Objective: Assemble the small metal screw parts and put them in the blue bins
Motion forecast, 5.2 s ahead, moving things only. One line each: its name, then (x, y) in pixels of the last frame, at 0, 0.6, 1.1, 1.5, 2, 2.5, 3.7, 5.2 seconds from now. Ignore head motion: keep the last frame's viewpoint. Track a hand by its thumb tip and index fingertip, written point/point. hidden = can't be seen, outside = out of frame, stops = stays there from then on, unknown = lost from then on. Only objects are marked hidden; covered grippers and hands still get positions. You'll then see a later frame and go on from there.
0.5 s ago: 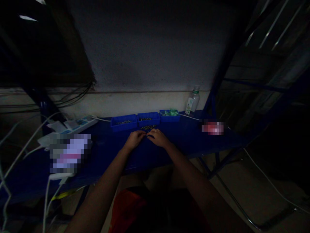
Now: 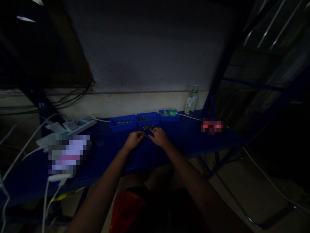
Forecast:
right hand: (149, 135)/(150, 131) (150, 134)/(151, 133) (149, 135)/(148, 136) (149, 137)/(147, 137) (151, 134)/(149, 135) (151, 135)/(149, 136) (149, 136)/(149, 133) (149, 134)/(148, 133)

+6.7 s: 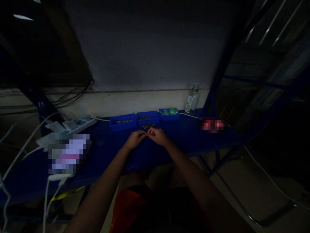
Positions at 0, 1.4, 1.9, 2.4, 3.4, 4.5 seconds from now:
small metal screw: (147, 134) (146, 134) (147, 133) (116, 123) hidden hidden
left hand: (148, 135)/(148, 136) (147, 134)/(148, 136) (147, 134)/(148, 134) (118, 123)/(116, 122) (140, 132)/(140, 130) (144, 135)/(146, 130)
right hand: (148, 135)/(148, 134) (148, 134)/(148, 134) (149, 136)/(149, 136) (153, 132)/(154, 129) (152, 133)/(153, 131) (149, 134)/(147, 135)

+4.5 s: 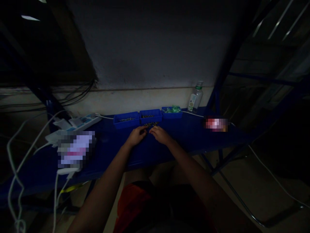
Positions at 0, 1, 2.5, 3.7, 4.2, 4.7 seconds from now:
small metal screw: (147, 131) (149, 132) (162, 138) (150, 129) stops
left hand: (146, 133)/(148, 127) (148, 134)/(149, 134) (159, 140)/(160, 139) (151, 131)/(151, 130) (150, 131)/(150, 131) (149, 134)/(149, 134)
right hand: (152, 132)/(149, 133) (151, 133)/(150, 133) (164, 123)/(163, 123) (153, 129)/(152, 130) (150, 132)/(151, 133) (151, 130)/(150, 130)

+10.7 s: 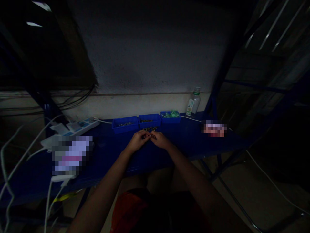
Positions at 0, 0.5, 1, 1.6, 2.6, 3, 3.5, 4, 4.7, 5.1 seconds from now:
small metal screw: (150, 135) (147, 132) (133, 125) hidden hidden hidden hidden hidden hidden hidden
left hand: (151, 137)/(151, 136) (148, 134)/(148, 133) (137, 128)/(137, 128) (140, 128)/(139, 128) (148, 136)/(149, 133) (148, 137)/(151, 136) (147, 138)/(149, 138) (148, 139)/(150, 139) (147, 137)/(149, 137) (148, 136)/(150, 136)
right hand: (151, 138)/(151, 139) (151, 134)/(151, 134) (156, 131)/(155, 129) (155, 132)/(154, 131) (152, 137)/(149, 137) (152, 138)/(149, 138) (153, 135)/(150, 134) (151, 137)/(152, 138) stops

